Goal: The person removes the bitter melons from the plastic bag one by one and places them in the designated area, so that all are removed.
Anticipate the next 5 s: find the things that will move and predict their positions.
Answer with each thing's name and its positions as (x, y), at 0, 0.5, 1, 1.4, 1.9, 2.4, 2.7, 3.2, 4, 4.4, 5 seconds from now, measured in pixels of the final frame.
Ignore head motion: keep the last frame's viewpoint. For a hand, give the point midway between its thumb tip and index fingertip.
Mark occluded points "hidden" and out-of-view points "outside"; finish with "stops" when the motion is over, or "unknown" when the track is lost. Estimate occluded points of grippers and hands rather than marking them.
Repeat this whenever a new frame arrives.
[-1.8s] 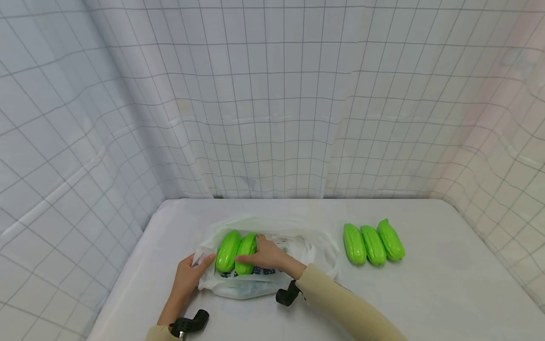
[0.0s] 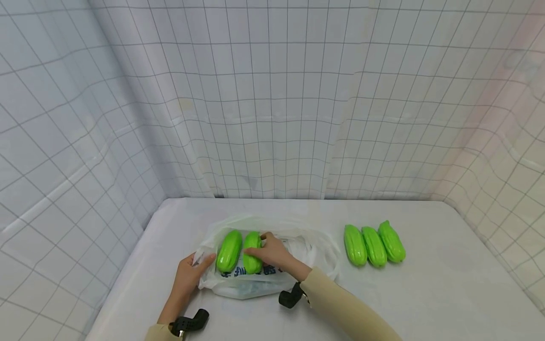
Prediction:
green bitter melon: (253, 252) (256, 252) (259, 252) (263, 252) (267, 249) (269, 248) (270, 248) (277, 245) (290, 243) (299, 241) (312, 238)
right hand: (245, 244) (247, 242) (249, 242) (252, 243) (256, 242) (258, 241) (259, 241) (268, 236) (280, 236) (290, 235) (303, 231)

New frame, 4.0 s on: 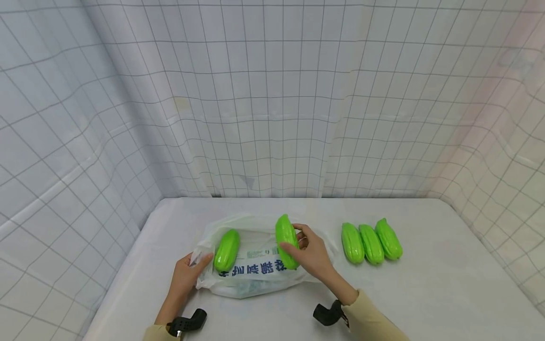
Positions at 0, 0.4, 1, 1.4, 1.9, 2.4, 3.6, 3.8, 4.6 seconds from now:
green bitter melon: (287, 242) (297, 240) (309, 237) (325, 235) (345, 236) (358, 241) (372, 269) (373, 273) (376, 285)
right hand: (277, 235) (288, 234) (301, 230) (316, 227) (337, 228) (351, 233) (365, 260) (364, 264) (366, 275)

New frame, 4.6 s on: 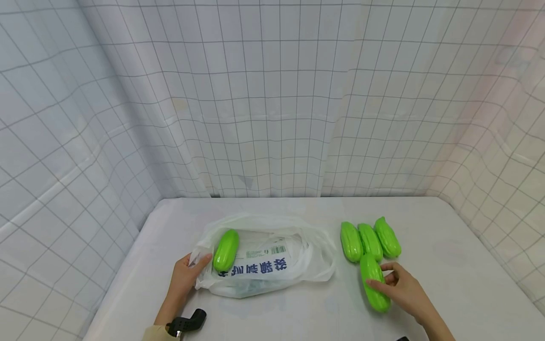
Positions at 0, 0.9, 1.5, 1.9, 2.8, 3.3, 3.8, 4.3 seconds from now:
right hand: (365, 274) (365, 281) (365, 281) (365, 281) (366, 276) (368, 263) (348, 240) (307, 237)

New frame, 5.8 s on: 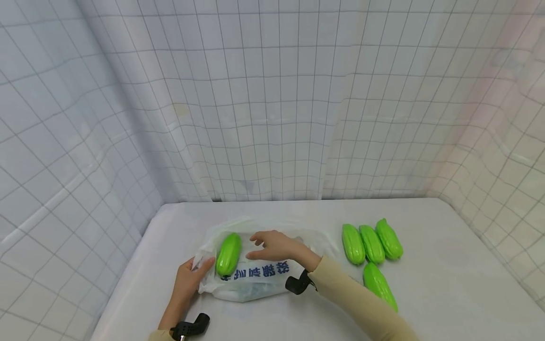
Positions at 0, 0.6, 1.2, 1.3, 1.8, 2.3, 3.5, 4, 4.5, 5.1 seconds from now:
green bitter melon: (228, 254) (228, 254) (230, 255) (230, 255) (230, 255) (231, 256) (241, 256) (247, 256) (256, 256) (267, 254)
right hand: (240, 248) (229, 245) (221, 244) (221, 243) (222, 249) (223, 249) (236, 245) (240, 244) (247, 244) (257, 240)

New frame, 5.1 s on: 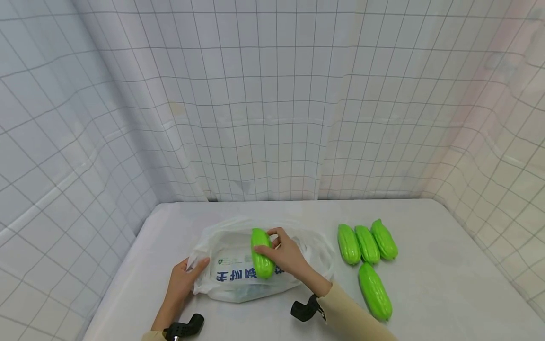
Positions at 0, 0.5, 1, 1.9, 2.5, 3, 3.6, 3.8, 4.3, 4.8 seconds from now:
green bitter melon: (262, 254) (269, 252) (286, 251) (318, 250) (340, 251) (355, 250) (372, 255) (377, 258) (387, 263) (393, 269)
right hand: (253, 240) (259, 238) (274, 237) (306, 235) (331, 236) (349, 238) (365, 244) (369, 246) (376, 253) (382, 258)

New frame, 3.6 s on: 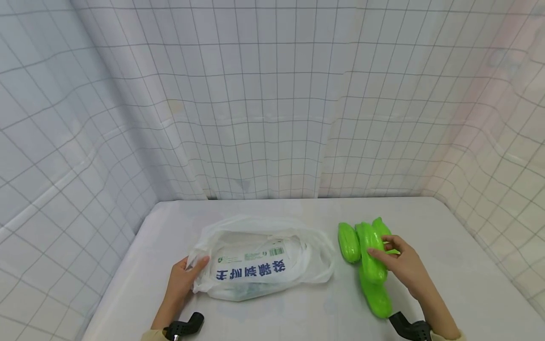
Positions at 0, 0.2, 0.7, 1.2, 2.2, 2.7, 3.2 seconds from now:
green bitter melon: (372, 254) (378, 257) (387, 262) (393, 268) (396, 276) (396, 281) (395, 282)
right hand: (365, 242) (369, 245) (376, 252) (382, 257) (385, 265) (385, 268) (385, 270)

